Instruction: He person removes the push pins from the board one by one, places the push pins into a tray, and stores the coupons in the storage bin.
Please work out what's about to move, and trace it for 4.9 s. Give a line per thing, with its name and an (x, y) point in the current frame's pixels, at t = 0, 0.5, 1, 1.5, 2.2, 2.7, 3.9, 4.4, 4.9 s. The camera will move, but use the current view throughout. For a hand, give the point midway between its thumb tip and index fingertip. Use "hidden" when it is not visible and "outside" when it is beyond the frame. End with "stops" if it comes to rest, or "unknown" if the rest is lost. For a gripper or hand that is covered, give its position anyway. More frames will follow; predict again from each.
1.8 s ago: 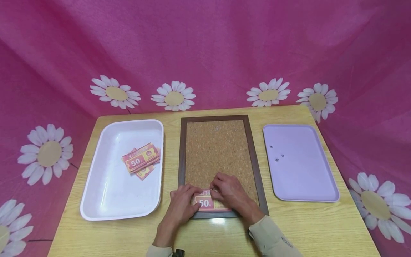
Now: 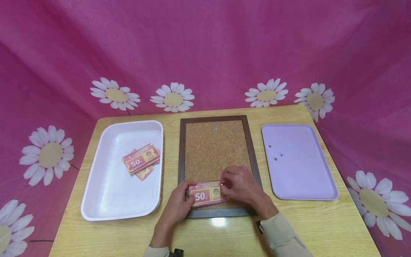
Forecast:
red and yellow 50 coupon: (207, 193) (204, 193) (198, 187) (184, 181) (141, 185) (116, 185) (120, 183) (129, 179) (135, 172)
small metal push pin: (222, 185) (229, 182) (237, 179) (249, 177) (264, 178) (275, 173) (283, 166) (279, 166) (277, 167)
left hand: (198, 187) (195, 183) (187, 178) (168, 174) (137, 171) (120, 168) (123, 168) (129, 165) (131, 162)
right hand: (224, 184) (231, 179) (240, 177) (251, 176) (266, 174) (276, 170) (284, 162) (281, 163) (279, 164)

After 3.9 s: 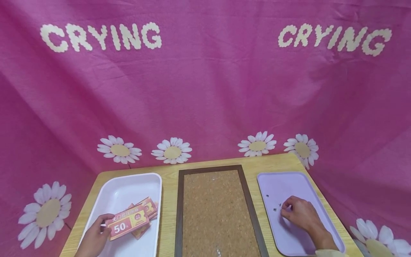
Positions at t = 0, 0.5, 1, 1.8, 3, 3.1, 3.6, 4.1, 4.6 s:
red and yellow 50 coupon: (128, 222) (134, 219) (140, 211) (144, 208) (151, 205) stops
small metal push pin: (281, 209) (277, 210) (277, 212) (276, 212) hidden hidden hidden (280, 200) (280, 200)
left hand: (119, 218) (126, 215) (128, 212) (132, 212) (136, 195) (137, 195) (146, 189) (158, 187) (170, 186)
right hand: (283, 206) (280, 207) (278, 209) (277, 208) (269, 194) (267, 193) (255, 190) (241, 187) (237, 187)

